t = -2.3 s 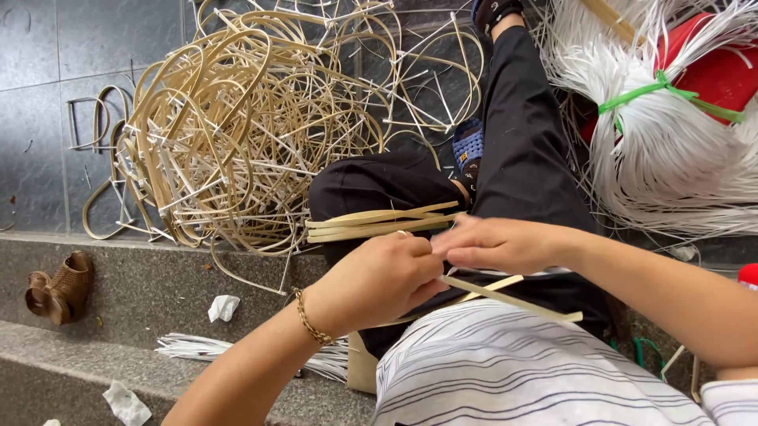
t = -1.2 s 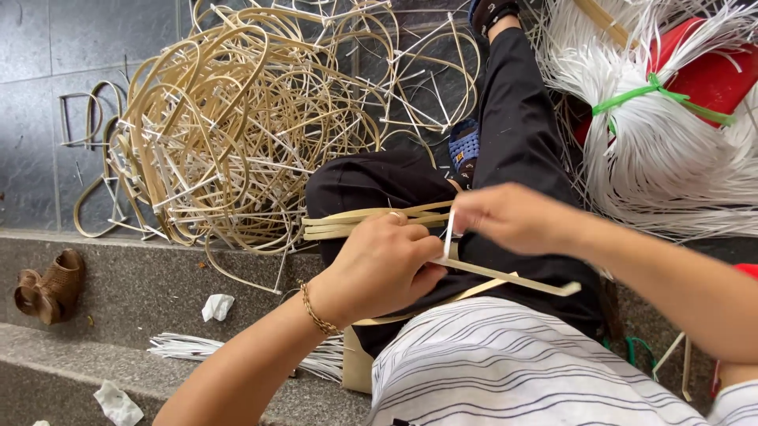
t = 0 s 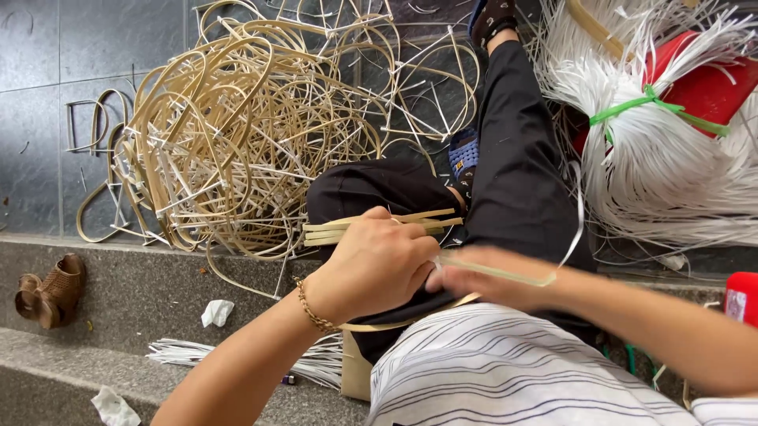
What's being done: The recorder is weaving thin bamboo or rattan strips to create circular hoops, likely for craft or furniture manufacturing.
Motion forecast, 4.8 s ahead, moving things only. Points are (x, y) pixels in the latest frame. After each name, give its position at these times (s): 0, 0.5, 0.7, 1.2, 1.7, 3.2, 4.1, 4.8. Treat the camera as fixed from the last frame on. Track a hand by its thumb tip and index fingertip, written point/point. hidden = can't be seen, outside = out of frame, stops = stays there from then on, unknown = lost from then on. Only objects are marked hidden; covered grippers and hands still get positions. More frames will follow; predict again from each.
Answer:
D-shaped bamboo hoop with crossbar: (444, 266) (452, 269) (439, 247) (449, 259) (443, 260) (449, 264) (441, 276) (440, 257)
white plastic binding strip: (574, 237) (449, 238) (444, 269) (448, 278) (548, 223) (587, 232) (445, 260) (441, 285)
left hand: (422, 255)/(411, 261) (437, 265)/(422, 268) (434, 255)/(416, 259) (435, 257)/(420, 260) (431, 261)/(424, 257) (437, 268)/(429, 264) (435, 273)/(427, 270) (432, 262)/(423, 260)
right hand: (448, 266)/(438, 272) (453, 239)/(451, 254) (468, 273)/(460, 276) (463, 288)/(453, 292) (462, 276)/(450, 273) (457, 290)/(447, 297) (453, 266)/(450, 274) (457, 290)/(447, 293)

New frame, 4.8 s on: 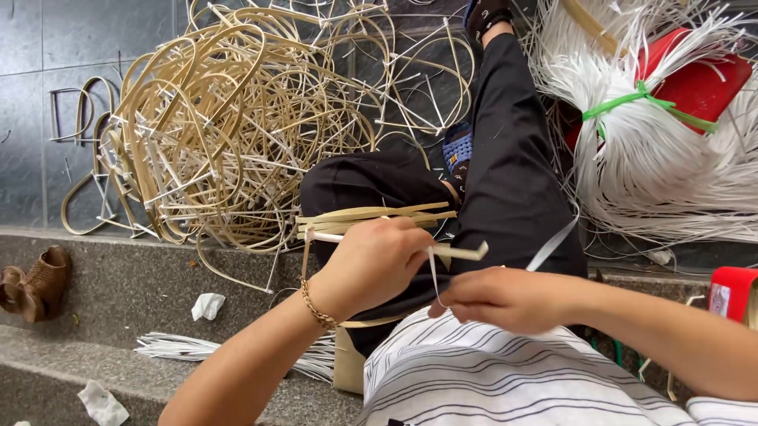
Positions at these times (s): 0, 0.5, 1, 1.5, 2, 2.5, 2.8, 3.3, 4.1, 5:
D-shaped bamboo hoop with crossbar: (436, 253) (434, 267) (431, 269) (379, 282) (381, 284) (378, 284) (375, 282) (373, 283) (355, 269) (371, 276)
white plastic binding strip: (436, 282) (444, 253) (440, 237) (438, 267) (544, 234) (443, 255) (591, 255) (448, 243) (402, 107) (398, 141)
left hand: (427, 259)/(418, 257) (432, 266)/(427, 262) (430, 269)/(421, 264) (428, 263)/(415, 262) (431, 268)/(421, 265) (434, 276)/(425, 273) (433, 272)/(426, 269) (438, 274)/(432, 266) (401, 190)/(401, 183) (425, 229)/(432, 222)
right hand: (453, 287)/(442, 290) (451, 259)/(450, 265) (458, 246)/(451, 253) (453, 265)/(446, 274) (453, 290)/(443, 294) (451, 269)/(446, 277) (448, 278)/(444, 287) (458, 249)/(458, 260) (481, 277)/(479, 265) (439, 251)/(428, 233)

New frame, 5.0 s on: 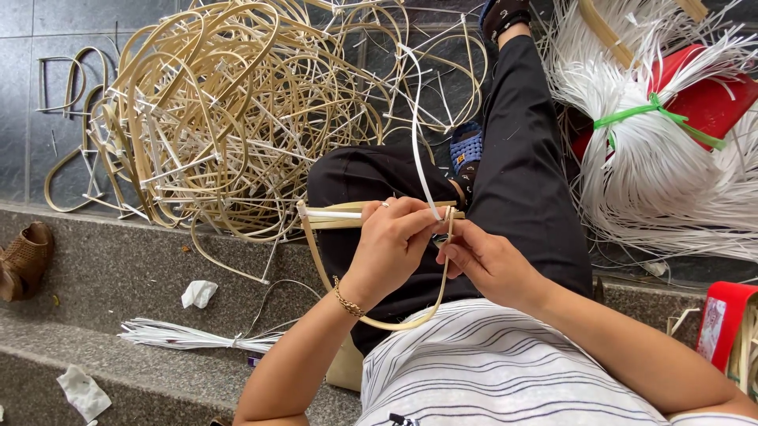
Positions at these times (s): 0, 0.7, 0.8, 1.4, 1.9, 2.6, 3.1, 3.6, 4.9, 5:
D-shaped bamboo hoop with crossbar: (377, 270) (380, 288) (350, 298) (336, 278) (332, 285) (332, 286) (332, 284) (330, 292) stops
white plastic binding strip: (416, 136) (390, 182) (378, 188) (429, 125) (381, 297) (517, 153) (526, 291) (450, 202) (457, 257) (451, 263)
left hand: (436, 226)/(443, 220) (413, 266)/(416, 258) (403, 268)/(409, 268) (450, 253)/(437, 246) (426, 245)/(431, 232) (444, 245)/(448, 235) (459, 254)/(443, 252) (441, 250)/(436, 243) (435, 256)/(433, 249) (433, 256)/(436, 247)
right hand: (447, 249)/(436, 231) (432, 250)/(420, 230) (414, 275)/(404, 263) (436, 197)/(436, 199) (444, 293)/(438, 282) (473, 229)/(467, 240) (460, 249)/(455, 255) (454, 264)/(466, 262) (468, 243)/(460, 234) (473, 258)/(464, 250)

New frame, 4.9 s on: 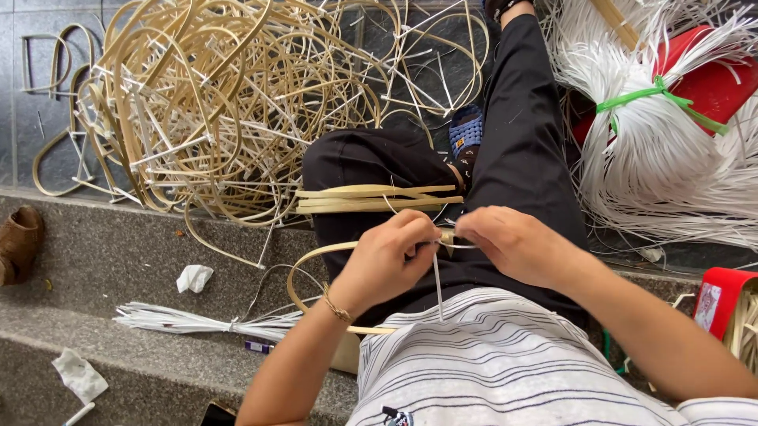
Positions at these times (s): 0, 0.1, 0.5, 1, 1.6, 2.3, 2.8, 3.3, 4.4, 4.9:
D-shaped bamboo hoop with crossbar: (326, 284) (322, 284) (325, 284) (328, 288) (320, 287) (319, 291) (317, 292) (381, 118) (475, 124) hidden
white plastic binding strip: (456, 246) (450, 252) (456, 227) (460, 228) (438, 268) (433, 257) (423, 257) (358, 167) (518, 111) hidden
green-handled scissors: (609, 343) (609, 343) (609, 343) (609, 343) (609, 343) (609, 343) (609, 343) (594, 324) (529, 265) (613, 308)
left hand: (435, 245)/(432, 238) (432, 245)/(435, 236) (450, 249)/(442, 240) (445, 251)/(439, 244) (421, 239)/(429, 231) (413, 237)/(418, 231) (408, 227)/(420, 214) (257, 140)/(263, 128) (458, 207)/(453, 200) (309, 171)/(278, 152)
right hand: (467, 231)/(460, 223) (473, 247)/(463, 239) (460, 241)/(450, 223) (449, 212)/(455, 210) (438, 260)/(428, 256) (427, 246)/(416, 244) (492, 272)/(473, 269) (585, 343)/(606, 330) (502, 297)/(510, 255) (602, 317)/(628, 293)

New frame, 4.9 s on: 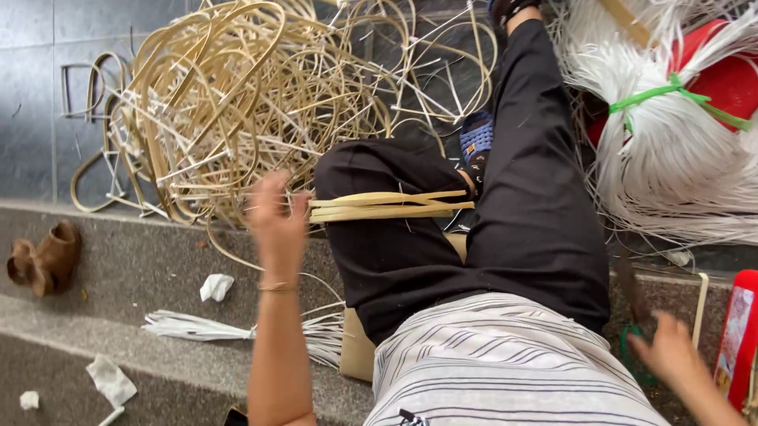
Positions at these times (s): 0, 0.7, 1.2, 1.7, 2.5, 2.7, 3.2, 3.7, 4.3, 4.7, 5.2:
green-handled scissors: (634, 322) (631, 351) stops
long bamboo strip: hidden (293, 161) (284, 351) (312, 316) (358, 258) (339, 265) (335, 277) (326, 282) (322, 327) (328, 313) (324, 275)
short bamboo stick with bent ends: (700, 308) (700, 308) (700, 308) (748, 334) (580, 163) (505, 164) (507, 163) (445, 237) (463, 234) (438, 250) (445, 248)
left hand: (309, 189)/(279, 172) (230, 268)/(216, 244) (229, 230)/(220, 221) (404, 223)/(403, 196) (459, 237)/(447, 214) (473, 257)/(456, 234) (458, 232)/(436, 231) (441, 236)/(439, 213) (255, 209)/(267, 202) (297, 194)/(305, 182) (431, 227)/(437, 220)
right hand: (622, 331)/(650, 306) (511, 267)/(517, 211) (420, 316)/(394, 312) (728, 296)/(730, 288) (563, 165)/(556, 165) (498, 143)/(488, 150) (507, 153)/(498, 157) (454, 254)/(439, 235) (471, 231)/(455, 222) (443, 251)/(430, 250) (449, 259)/(440, 261)

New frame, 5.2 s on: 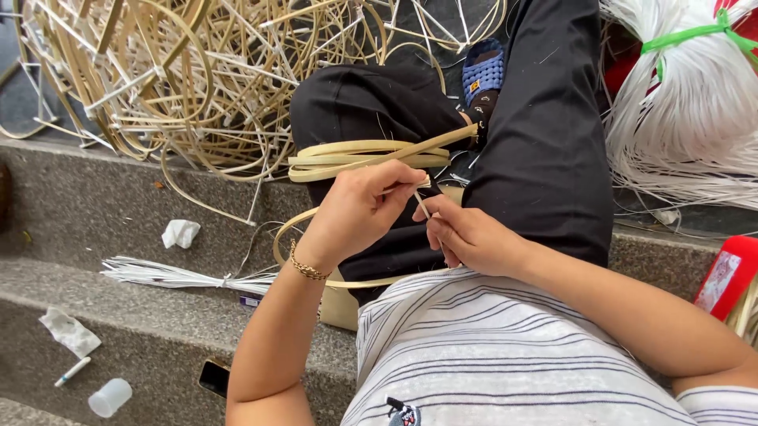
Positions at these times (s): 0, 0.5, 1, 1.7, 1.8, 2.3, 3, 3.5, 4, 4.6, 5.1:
long bamboo strip: (278, 243) (296, 219) (319, 219) (316, 212) (315, 221) (291, 254) (285, 256) (281, 258) (278, 261) (279, 258) (283, 248)
short bamboo stick with bent ends: (426, 213) (457, 220) (455, 222) (490, 223) (492, 231) (442, 248) (437, 255) (432, 259) (427, 263) (438, 263) (445, 260)
white plastic binding strip: hidden hidden hidden hidden (695, 32) (559, 133) (535, 58) (626, 121) (569, 130) (566, 87) (407, 128)
left hand: (411, 186)/(418, 178) (421, 185)/(422, 179) (395, 174)/(392, 171) (425, 181)/(427, 176) (424, 187)/(428, 181) (418, 193)/(416, 186) (427, 193)/(424, 181) (434, 204)/(439, 187) (436, 205)/(440, 188) (446, 215)/(449, 196) (450, 209)/(451, 202)
right hand: (430, 221)/(419, 221) (449, 219)/(434, 204) (613, 189)/(614, 186) outside (505, 95)/(498, 83) unknown

